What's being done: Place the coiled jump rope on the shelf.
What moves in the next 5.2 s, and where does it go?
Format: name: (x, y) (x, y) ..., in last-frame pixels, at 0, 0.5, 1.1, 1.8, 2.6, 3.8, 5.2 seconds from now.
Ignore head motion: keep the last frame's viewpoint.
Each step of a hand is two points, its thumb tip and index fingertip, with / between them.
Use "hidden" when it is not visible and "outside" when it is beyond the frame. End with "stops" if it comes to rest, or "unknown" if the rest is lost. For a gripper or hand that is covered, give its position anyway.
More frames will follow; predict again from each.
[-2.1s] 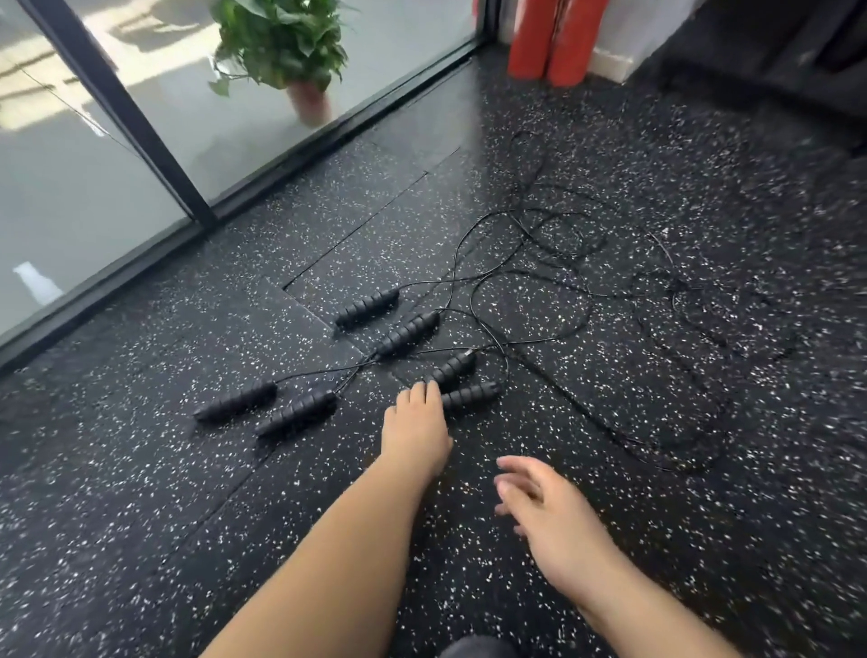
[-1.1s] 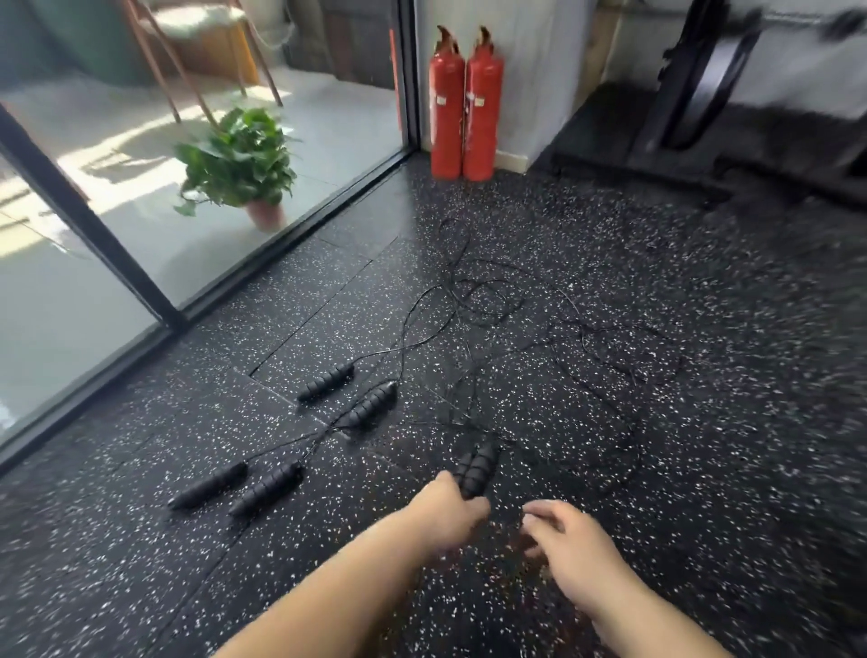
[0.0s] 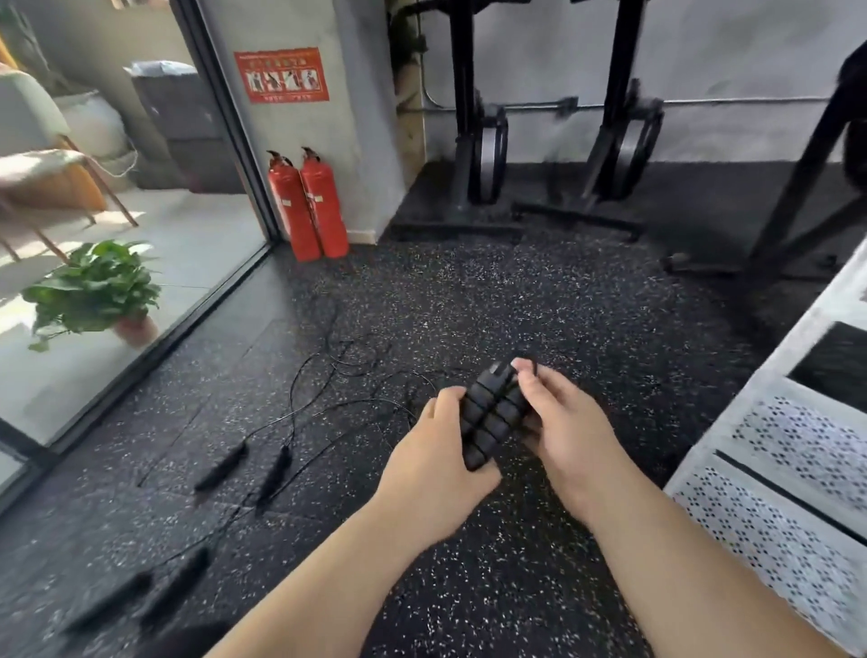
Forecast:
black jump rope with foam handles: (490, 414) (506, 422) (500, 411) (428, 375) (438, 346) (479, 363) (490, 392)
left hand: (494, 460)/(475, 394) (522, 460)/(493, 407) (483, 432)/(480, 402) (491, 411)/(465, 389) (480, 346)/(480, 326) (522, 359)/(528, 339) (528, 384)/(532, 367)
right hand: (522, 372)/(507, 364) (515, 369)/(497, 385) (534, 429)/(503, 362) (631, 404)/(620, 443) (589, 408)/(588, 439) (586, 414)/(588, 435) (547, 422)/(552, 431)

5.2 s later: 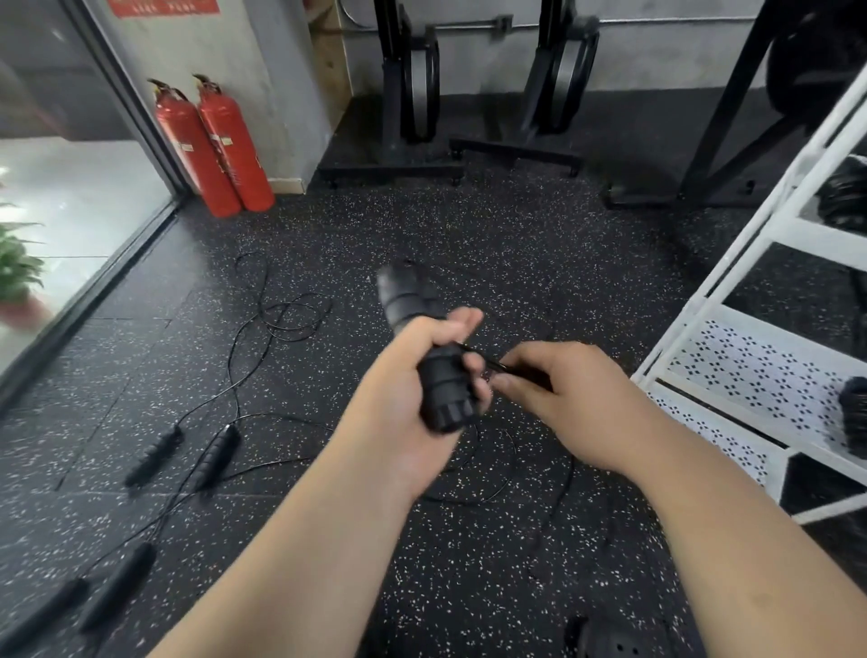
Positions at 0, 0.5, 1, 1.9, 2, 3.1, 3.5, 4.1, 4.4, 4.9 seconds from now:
black jump rope with foam handles: (431, 353) (472, 369) (438, 355) (477, 366) (476, 367) (492, 364) (447, 342) (422, 347) (441, 350) (456, 338)
left hand: (471, 341)/(475, 319) (517, 360)/(516, 336) (479, 338)/(475, 317) (468, 401)/(457, 360) (462, 395)/(453, 355) (501, 389)/(464, 364) (511, 336)/(485, 336) (452, 307)/(444, 338) (435, 281)/(459, 332) (428, 275)/(482, 318)
right hand: (495, 378)/(501, 387) (504, 370)/(496, 377) (540, 357)/(538, 376) (530, 392)/(549, 316) (534, 359)/(552, 289) (558, 310)/(527, 294) (534, 313)/(509, 314) (468, 367)/(451, 352) (466, 370)/(456, 350) (479, 356)/(481, 337)

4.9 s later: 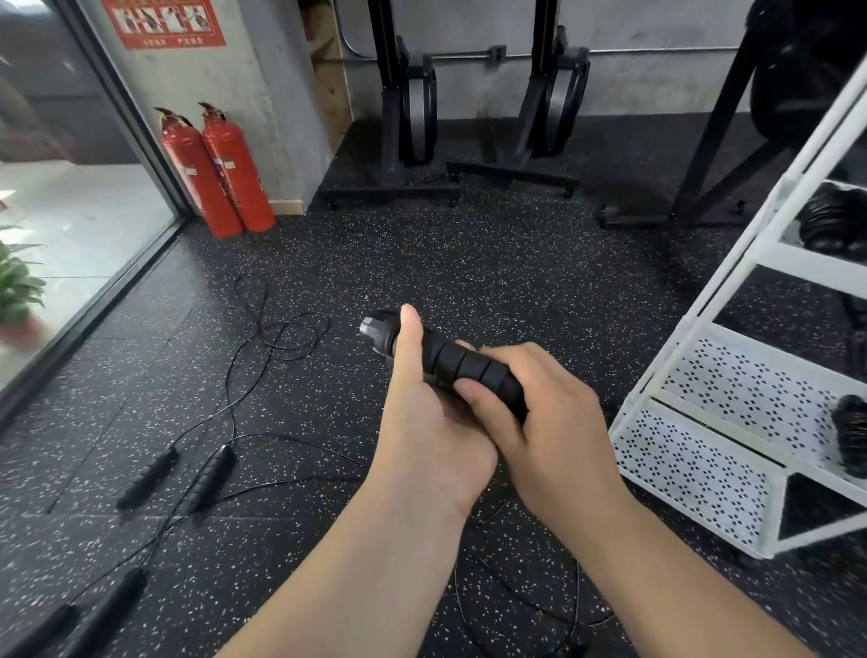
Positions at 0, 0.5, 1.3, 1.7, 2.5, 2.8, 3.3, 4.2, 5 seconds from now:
black jump rope with foam handles: (447, 361) (519, 356) (454, 377) (442, 393) (535, 457) (506, 397) (424, 374) (541, 405) (489, 446)
left hand: (420, 299)/(474, 341) (491, 357)/(404, 302) (432, 403)/(418, 380) (415, 415)/(402, 394) (512, 459)/(512, 428) (485, 425)/(481, 392) (399, 395)/(390, 377) (522, 430)/(519, 391) (470, 455)/(463, 418)
right hand: (469, 379)/(473, 359) (529, 355)/(557, 381) (522, 384)/(525, 431) (507, 427)/(507, 441) (545, 395)/(549, 400) (510, 379)/(503, 396) (469, 438)/(478, 460) (544, 389)/(542, 404) (499, 432)/(498, 430)

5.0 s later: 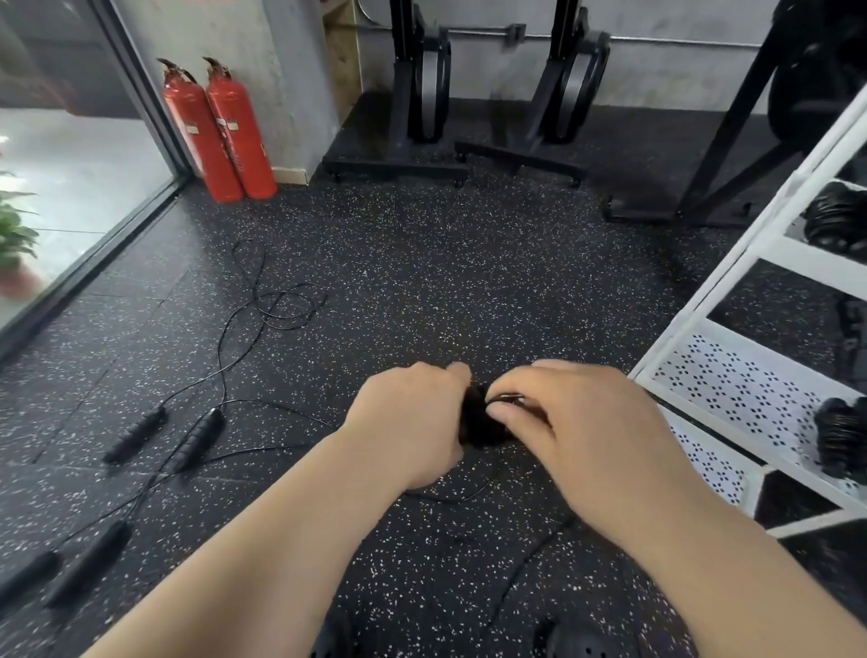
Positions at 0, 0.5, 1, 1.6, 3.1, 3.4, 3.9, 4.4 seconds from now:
black jump rope with foam handles: (478, 417) (555, 435) (488, 333) (463, 324) (468, 338) (468, 366) (528, 443) (533, 352)
left hand: (458, 426)/(454, 390) (531, 448)/(534, 400) (467, 364)/(453, 323) (463, 374)/(442, 313) (452, 379)/(436, 329) (444, 399)/(445, 348) (472, 465)/(504, 409) (526, 401)/(499, 344)
right hand: (489, 400)/(488, 400) (551, 377)/(547, 391) (482, 361)/(459, 376) (494, 368)/(485, 394) (480, 406)/(467, 418) (490, 405)/(478, 395) (529, 402)/(525, 379) (525, 386)/(522, 403)

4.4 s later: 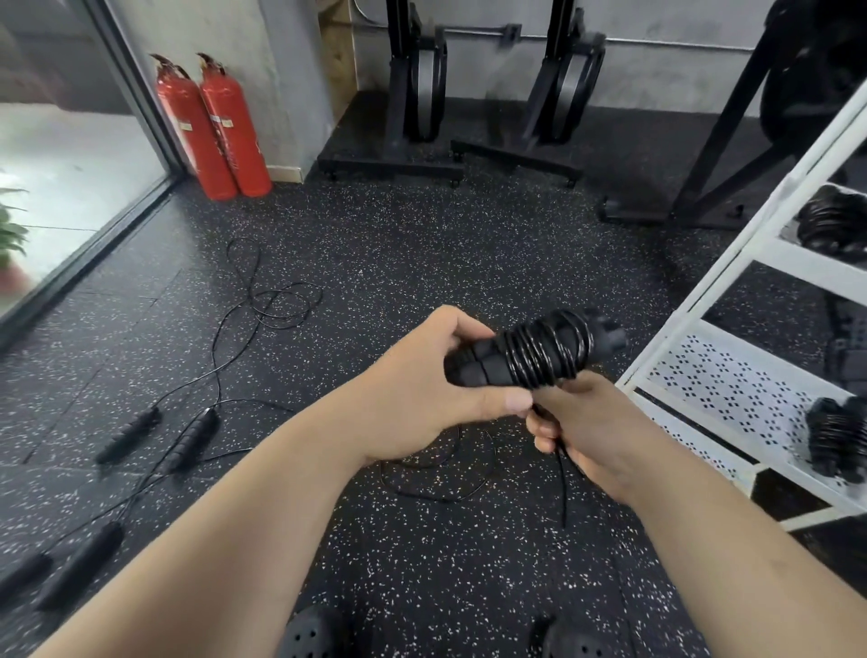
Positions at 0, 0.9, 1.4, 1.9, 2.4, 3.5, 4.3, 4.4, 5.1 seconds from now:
black jump rope with foam handles: (531, 353) (476, 349) (519, 409) (583, 414) (478, 327) (553, 434) (489, 397) (473, 388) (496, 376)
left hand: (525, 401)/(497, 344) (472, 359)/(456, 334) (493, 418)/(510, 370) (518, 414)/(530, 356) (470, 340)/(455, 290) (518, 391)/(523, 337) (463, 308)/(486, 340) (453, 294)/(477, 331) (462, 292)/(508, 320)
right hand: (523, 386)/(520, 403) (523, 369)/(507, 368) (523, 380)/(516, 364) (571, 356)/(558, 360) (468, 400)/(459, 418) (557, 373)/(565, 389) (479, 360)/(487, 356) (470, 362)/(475, 346) (516, 328)/(559, 288)

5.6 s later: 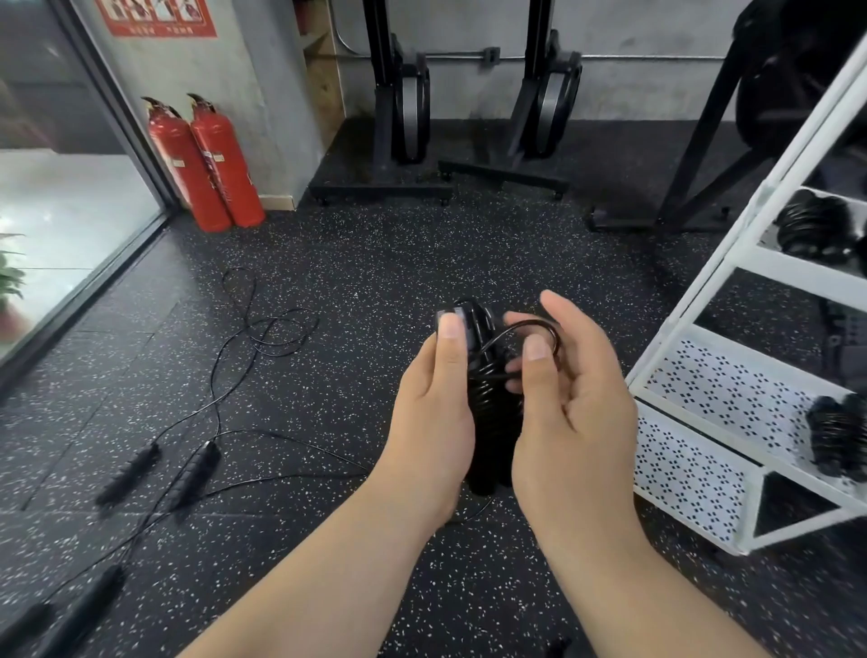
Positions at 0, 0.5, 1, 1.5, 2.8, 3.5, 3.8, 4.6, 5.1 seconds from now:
black jump rope with foam handles: (489, 396) (492, 381) (485, 380) (480, 376) (494, 392) (494, 382) (488, 381) (488, 379) (501, 374)
left hand: (450, 311)/(505, 333) (473, 330)/(496, 321) (465, 327)/(484, 319) (465, 330)/(479, 318) (474, 335)/(494, 325) (475, 326)/(500, 319) (470, 319)/(497, 331) (479, 325)/(496, 339) (497, 340)/(506, 319)
right hand: (536, 342)/(542, 294) (523, 330)/(525, 333) (508, 360)/(496, 320) (498, 358)/(483, 324) (493, 362)/(494, 355) (511, 333)/(520, 316) (509, 337)/(516, 311) (504, 333)/(509, 324) (517, 341)/(524, 311)

